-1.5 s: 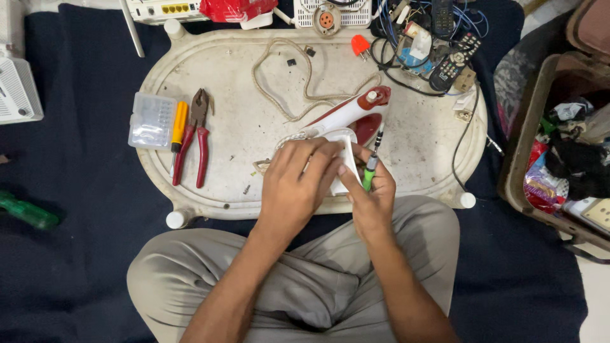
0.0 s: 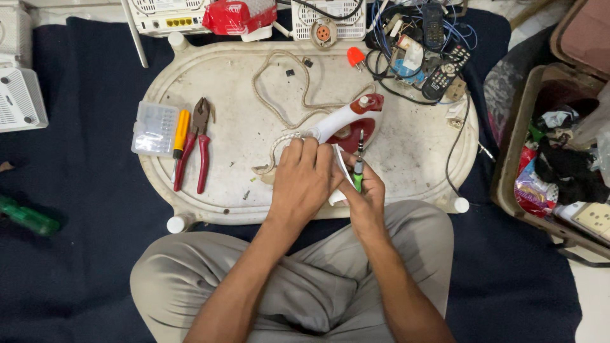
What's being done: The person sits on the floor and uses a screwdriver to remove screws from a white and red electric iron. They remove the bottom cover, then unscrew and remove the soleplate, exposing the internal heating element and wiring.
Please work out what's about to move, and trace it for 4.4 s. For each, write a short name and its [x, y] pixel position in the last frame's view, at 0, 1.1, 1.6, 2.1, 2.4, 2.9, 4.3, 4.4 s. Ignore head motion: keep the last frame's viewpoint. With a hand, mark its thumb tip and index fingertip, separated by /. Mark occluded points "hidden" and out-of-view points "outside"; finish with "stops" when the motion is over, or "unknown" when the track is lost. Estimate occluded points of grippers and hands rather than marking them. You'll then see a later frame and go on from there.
white plastic iron cover: [340, 173] [342, 174] [344, 172] [353, 164] [344, 163] [318, 179] [361, 150] [361, 150]
green and grey precision screwdriver: [359, 164] [363, 164] [367, 163] [352, 201] [346, 201] [324, 212] [373, 189] [373, 189]
white and red electric iron: [341, 126] [338, 129] [340, 127] [324, 140] stops
left hand: [335, 166]/[326, 151] [336, 167]/[329, 154] [325, 156]/[317, 160] [273, 167]/[273, 157] [243, 179]/[245, 184] [247, 181]/[250, 182] [337, 178]/[333, 154] [337, 180]/[333, 154]
right hand: [339, 177]/[342, 153] [341, 175]/[343, 152] [345, 172]/[348, 152] [359, 164]/[352, 159] [336, 171]/[336, 162] [316, 179]/[309, 177] [358, 169]/[358, 160] [358, 170]/[357, 161]

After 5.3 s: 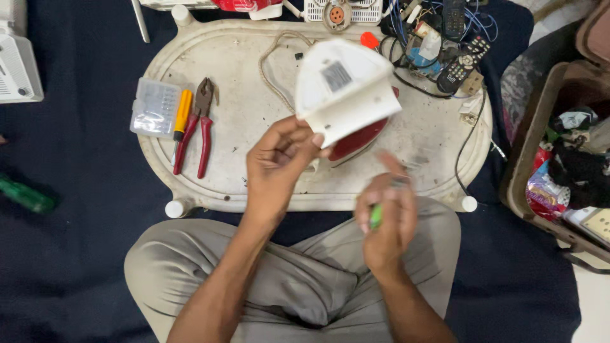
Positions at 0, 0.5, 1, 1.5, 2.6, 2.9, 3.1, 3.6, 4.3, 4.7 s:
white plastic iron cover: [345, 91] [345, 85] [345, 86] [349, 88] [346, 95] [354, 98] [358, 97] stops
green and grey precision screwdriver: [385, 200] [339, 185] [345, 181] [348, 176] [350, 182] [349, 181] [349, 183] [355, 181] [345, 189] [348, 191]
left hand: [316, 144]/[312, 125] [317, 146]/[317, 132] [320, 147]/[321, 133] [322, 149]/[323, 133] [323, 154]/[327, 136] [323, 154]/[327, 136] [324, 154]/[327, 137] [328, 155]/[323, 145] stops
right hand: [391, 186]/[384, 157] [345, 183]/[324, 171] [354, 177]/[339, 167] [363, 173]/[341, 171] [356, 175]/[349, 175] [362, 176]/[347, 178] [359, 174]/[340, 180] [347, 181]/[352, 172] [353, 180]/[342, 186] [351, 180]/[338, 186]

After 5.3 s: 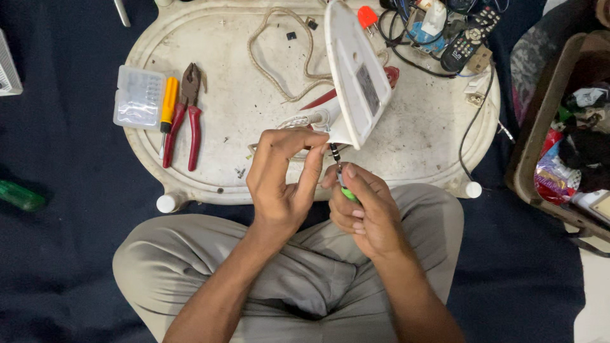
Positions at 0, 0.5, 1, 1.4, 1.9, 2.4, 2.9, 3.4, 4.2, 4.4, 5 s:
white plastic iron cover: [356, 80] [363, 85] [363, 86] [362, 85] [349, 84] [343, 81] [335, 113] [328, 124] [351, 136] [351, 152] [346, 139]
green and grey precision screwdriver: [341, 176] [340, 179] [352, 176] [343, 169] [341, 174] [351, 171] [398, 152] [356, 158] [310, 157] [313, 160] [342, 151]
left hand: [321, 147]/[316, 134] [321, 150]/[320, 139] [321, 152]/[318, 143] [318, 151]/[315, 140] [319, 148]/[321, 130] [315, 143]/[317, 129] [291, 128]/[298, 116] [324, 152]/[294, 100] [321, 154]/[321, 137] [327, 156]/[331, 133] [336, 168]/[337, 151]
right hand: [353, 169]/[333, 188] [352, 173]/[344, 198] [345, 176]/[335, 173] [346, 177]/[326, 182] [352, 173]/[336, 189] [342, 174]/[352, 155] [388, 155]/[382, 142] [342, 166]/[341, 138] [354, 156]/[387, 123] [348, 148]/[362, 128] [366, 147]/[369, 132]

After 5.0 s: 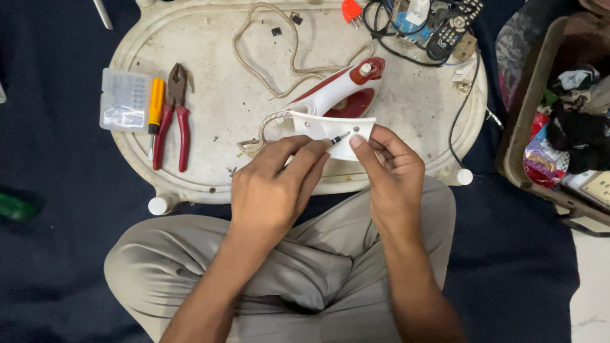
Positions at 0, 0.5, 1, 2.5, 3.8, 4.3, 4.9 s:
white plastic iron cover: [334, 134] [346, 119] [342, 123] [351, 123] [359, 116] stops
green and grey precision screwdriver: [329, 144] [343, 146] [342, 147] [337, 145] [346, 150] [336, 145] [338, 154]
left hand: [324, 161]/[324, 144] [332, 169]/[337, 143] [336, 171]/[338, 145] [335, 166]/[317, 159] [334, 149]/[334, 167] [333, 163]/[323, 144] [332, 152]/[319, 160]
right hand: [354, 141]/[356, 126] [359, 143]/[367, 128] [358, 141]/[364, 125] [357, 138]/[361, 115] [370, 135]/[381, 115] [366, 134]/[370, 112] [363, 136]/[364, 118]

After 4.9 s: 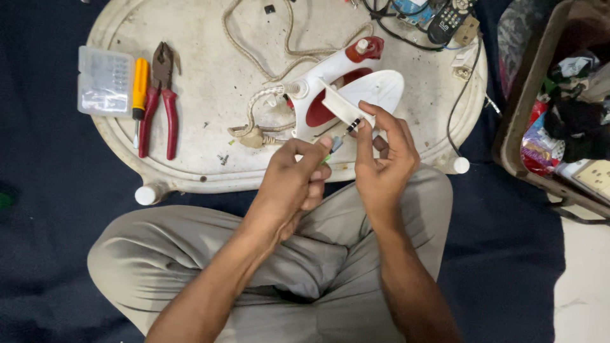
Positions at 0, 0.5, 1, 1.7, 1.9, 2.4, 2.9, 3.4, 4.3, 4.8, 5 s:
white plastic iron cover: [362, 99] [349, 114] [345, 110] [364, 95] [346, 95] [362, 88] [376, 79] [376, 78] [342, 104] [332, 109] [331, 107]
green and grey precision screwdriver: [335, 143] [339, 141] [328, 147] [320, 132] [319, 136] [330, 133] [323, 136] [326, 136] [326, 141] [321, 137] [325, 136]
left hand: [330, 140]/[316, 149] [340, 158]/[323, 145] [329, 152]/[317, 152] [307, 142]/[299, 149] [310, 144]/[302, 141] [326, 145]/[314, 144] [316, 154]/[305, 143] [320, 154]/[307, 136] [312, 142]/[319, 160] [317, 164]/[307, 140] [307, 169]/[313, 137]
right hand: [362, 124]/[363, 104] [360, 127]/[366, 106] [358, 123]/[361, 102] [360, 117]/[363, 98] [360, 115]/[378, 87] [365, 111]/[375, 92] [366, 118]/[379, 108] [368, 120]/[381, 109] [362, 119]/[376, 109] [352, 123]/[362, 104] [351, 120]/[358, 99]

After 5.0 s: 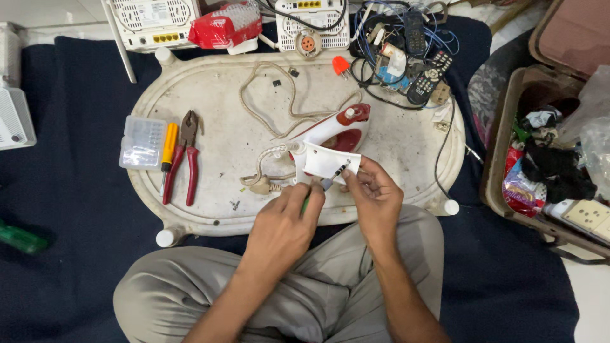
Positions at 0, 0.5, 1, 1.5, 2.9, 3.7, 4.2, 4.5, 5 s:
white plastic iron cover: [332, 163] [335, 165] [342, 159] [348, 156] stops
left hand: [312, 211]/[315, 184] [324, 199]/[314, 193] [319, 198]/[304, 189] [320, 192]/[311, 197] [321, 209]/[317, 190] [327, 200]/[316, 188] [318, 210]/[317, 192] [326, 200]/[312, 200] [326, 198]/[312, 189]
right hand: [348, 173]/[353, 156] [348, 176]/[350, 160] [352, 172]/[355, 156] [353, 172]/[357, 156] [356, 172]/[360, 154] [356, 172]/[361, 158] [360, 172]/[366, 159] [355, 174]/[359, 162] [357, 171]/[366, 158]

